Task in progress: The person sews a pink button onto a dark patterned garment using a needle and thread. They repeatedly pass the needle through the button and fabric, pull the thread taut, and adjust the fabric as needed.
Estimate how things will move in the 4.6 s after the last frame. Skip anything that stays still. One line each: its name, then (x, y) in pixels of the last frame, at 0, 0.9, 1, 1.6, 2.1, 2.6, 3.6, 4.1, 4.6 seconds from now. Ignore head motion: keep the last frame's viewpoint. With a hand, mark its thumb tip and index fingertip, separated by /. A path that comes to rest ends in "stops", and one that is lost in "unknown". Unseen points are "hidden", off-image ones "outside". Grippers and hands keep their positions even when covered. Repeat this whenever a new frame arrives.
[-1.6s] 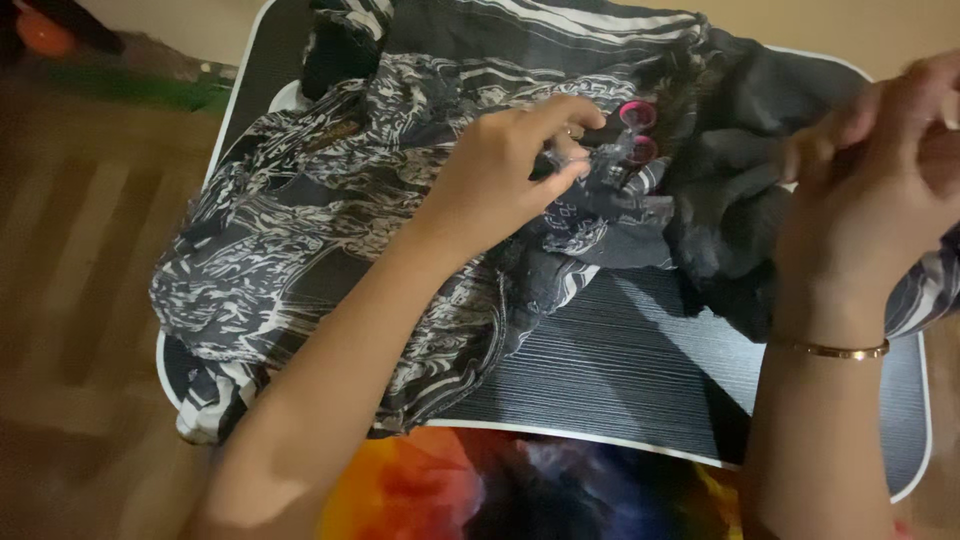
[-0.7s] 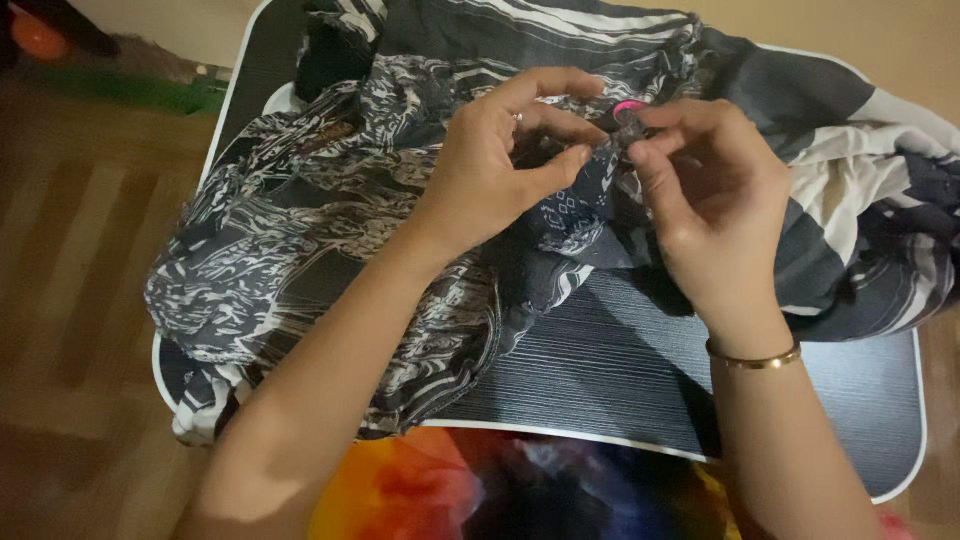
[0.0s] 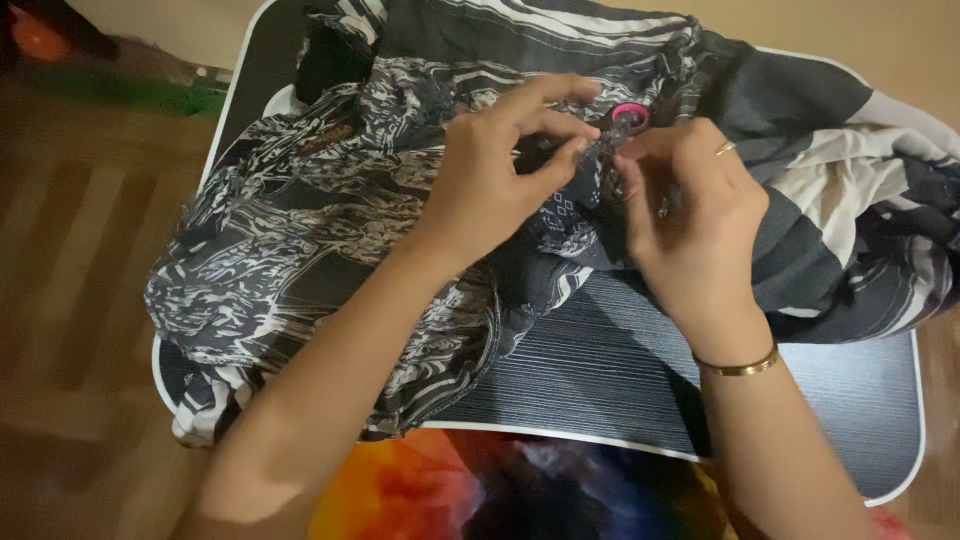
sewing needle with thread: hidden hidden hidden (623, 136) hidden hidden (602, 154) hidden hidden
left hand: (586, 145)/(593, 81) (590, 158)/(603, 91) (593, 161)/(612, 98) (607, 174)/(612, 145) (595, 188)/(592, 180) (579, 173)/(574, 161) (581, 158)/(584, 147) (584, 151)/(585, 140) (590, 161)/(592, 144)
right hand: (622, 163)/(639, 159) (600, 198)/(618, 103) (615, 190)/(623, 114) (607, 187)/(655, 136) (652, 130)/(655, 136) (786, 97)/(768, 109) (613, 178)/(611, 122) (609, 188)/(618, 127) (607, 184)/(619, 131)

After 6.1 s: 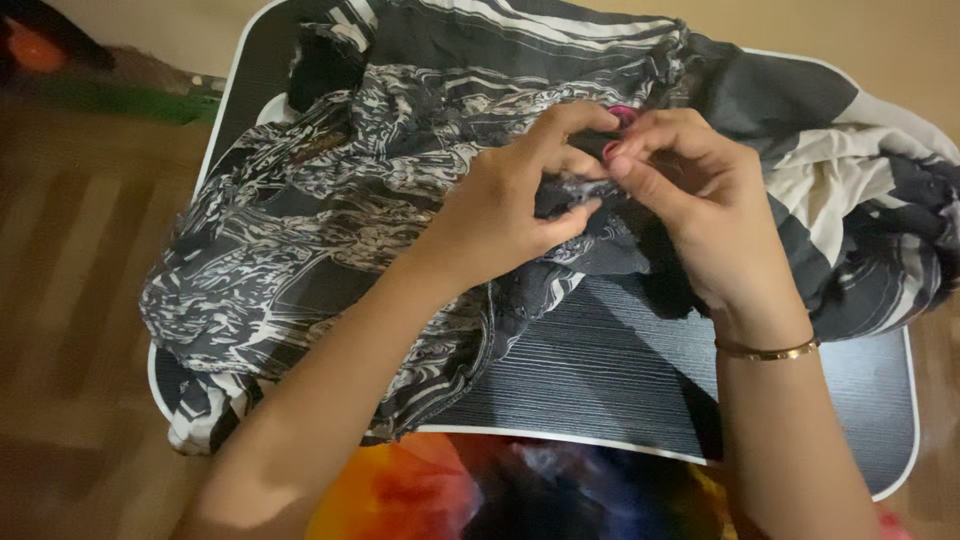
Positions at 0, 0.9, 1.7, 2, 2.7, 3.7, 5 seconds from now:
black and white patterned garment: (562, 252) (555, 240) (559, 249) (556, 247) stops
sewing needle with thread: hidden (707, 126) hidden hidden (634, 161) (600, 169) (602, 175)
left hand: (599, 210)/(607, 119) (586, 187)/(589, 114) (594, 206)/(603, 127) (586, 204)/(596, 130) (579, 177)/(580, 159) (589, 178)/(584, 166) (584, 177)/(580, 167)
right hand: (616, 169)/(621, 165) (746, 101)/(736, 99) (728, 105)/(709, 118) (785, 94)/(770, 114) (637, 180)/(649, 187) (605, 191)/(632, 197) (671, 158)/(695, 104)

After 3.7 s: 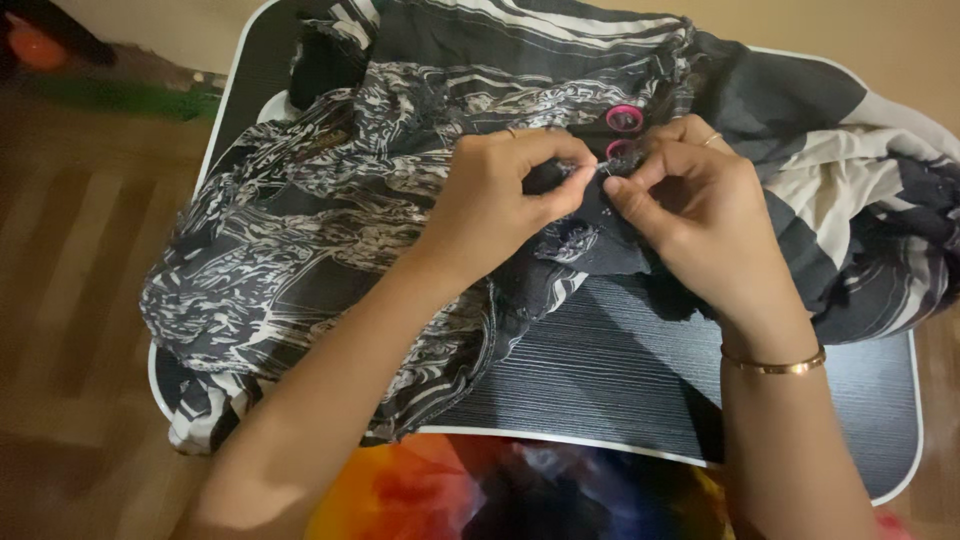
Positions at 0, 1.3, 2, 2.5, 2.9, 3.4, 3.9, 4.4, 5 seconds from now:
sewing needle with thread: (603, 168) (605, 174) (603, 172) (702, 135) (671, 147) (636, 161) (604, 174) hidden hidden
left hand: (593, 177)/(588, 165) (588, 176)/(583, 166) (597, 212)/(598, 195) (589, 213)/(586, 203) (583, 200)/(579, 189) (584, 173)/(584, 159) (591, 172)/(589, 159) (594, 184)/(592, 170) (593, 188)/(596, 174)
right hand: (608, 190)/(635, 196) (676, 157)/(701, 103) (620, 187)/(610, 165) (723, 129)/(738, 142) (802, 95)/(830, 63) (634, 188)/(643, 108) (609, 204)/(620, 137) (606, 182)/(625, 134) (612, 185)/(655, 120)

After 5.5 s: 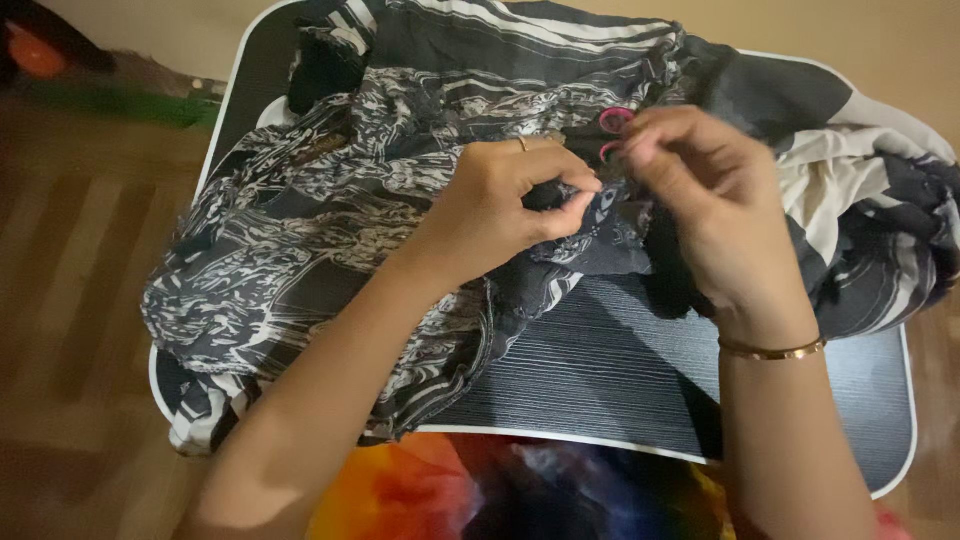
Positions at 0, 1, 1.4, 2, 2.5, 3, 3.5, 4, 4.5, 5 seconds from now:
sewing needle with thread: hidden hidden (600, 167) (599, 170) hidden hidden hidden (583, 165) (590, 142) (590, 153)
left hand: (586, 202)/(591, 187) (580, 172)/(588, 149) (572, 165)/(588, 122) (577, 167)/(591, 114) (578, 172)/(592, 119) (574, 170)/(596, 117) (583, 182)/(613, 134) (579, 165)/(596, 106) (580, 169)/(598, 106) (588, 190)/(611, 122)
right hand: (636, 156)/(630, 151) (666, 172)/(658, 172) (610, 189)/(605, 164) (612, 192)/(612, 159) (605, 203)/(615, 162) (593, 199)/(588, 144) (601, 170)/(595, 166) (583, 194)/(592, 154) (587, 182)/(602, 143) (627, 155)/(624, 147)

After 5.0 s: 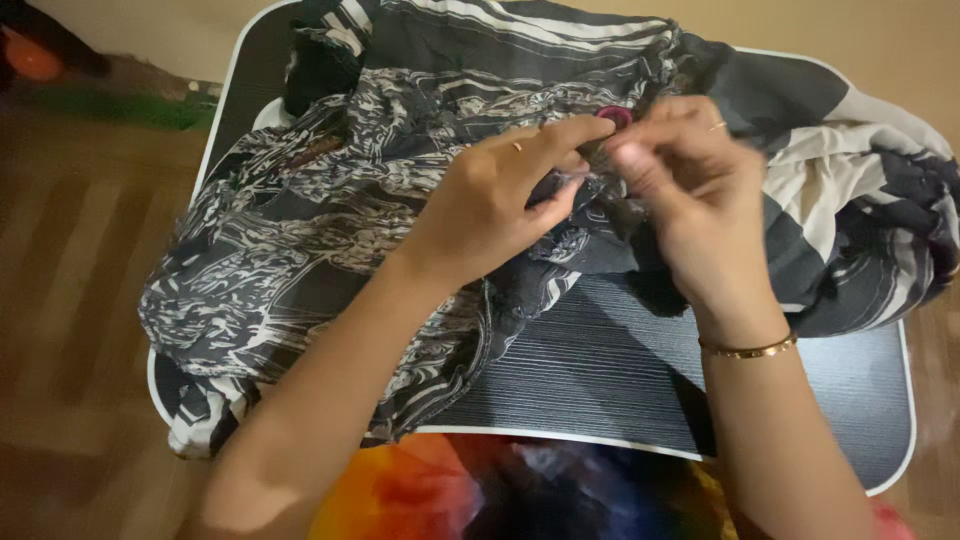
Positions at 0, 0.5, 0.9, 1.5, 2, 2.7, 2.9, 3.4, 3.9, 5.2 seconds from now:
sewing needle with thread: (583, 152) (584, 164) (584, 173) (588, 179) (587, 178) (588, 177) (584, 180) (582, 169) (582, 164) hidden
left hand: (581, 189)/(602, 120) (571, 182)/(588, 124) (570, 176)/(561, 74) (567, 176)/(565, 79) (570, 177)/(568, 87) (569, 179)/(572, 89) (576, 179)/(579, 96) (576, 174)/(573, 95) (579, 178)/(572, 93) (573, 187)/(578, 122)
right hand: (620, 153)/(617, 145) (758, 95)/(749, 109) (598, 192)/(594, 184) (600, 202)/(608, 193) (598, 202)/(605, 197) (599, 202)/(601, 196) (598, 204)/(596, 199) (595, 195)/(594, 187) (591, 193)/(596, 170) (755, 99)/(749, 113)

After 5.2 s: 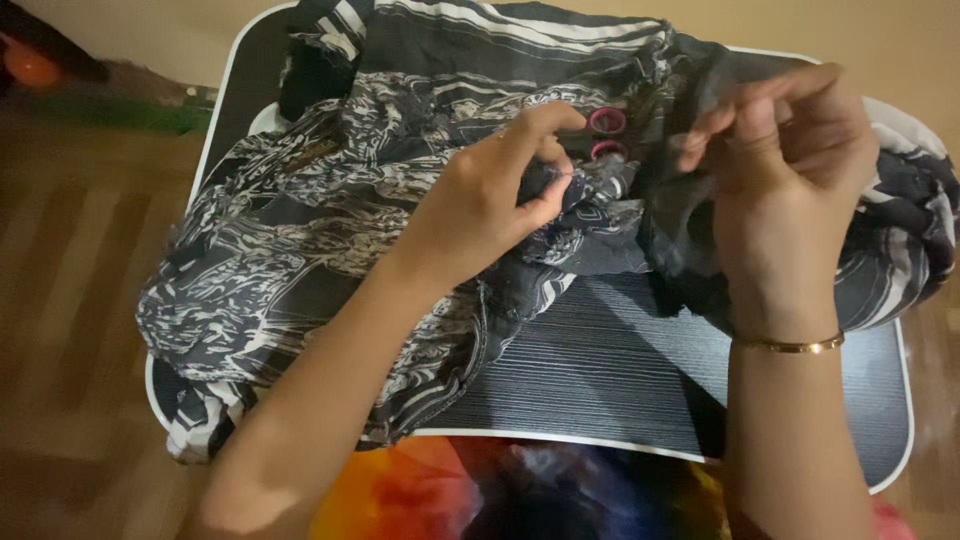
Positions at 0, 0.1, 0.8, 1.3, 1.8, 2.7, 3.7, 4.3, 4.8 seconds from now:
left hand: (568, 186)/(571, 121) (566, 179)/(568, 112) (569, 177)/(556, 94) (577, 195)/(585, 125) (583, 198)/(584, 120) (568, 166)/(534, 82) (575, 195)/(582, 131) (564, 180)/(554, 108) (565, 176)/(554, 94)
right hand: (746, 98)/(741, 111) (725, 105)/(723, 116) (589, 194)/(610, 160) (594, 206)/(585, 181) (597, 187)/(596, 174) (585, 202)/(598, 153) (714, 98)/(701, 106) (654, 153)/(651, 152) (590, 189)/(593, 178)

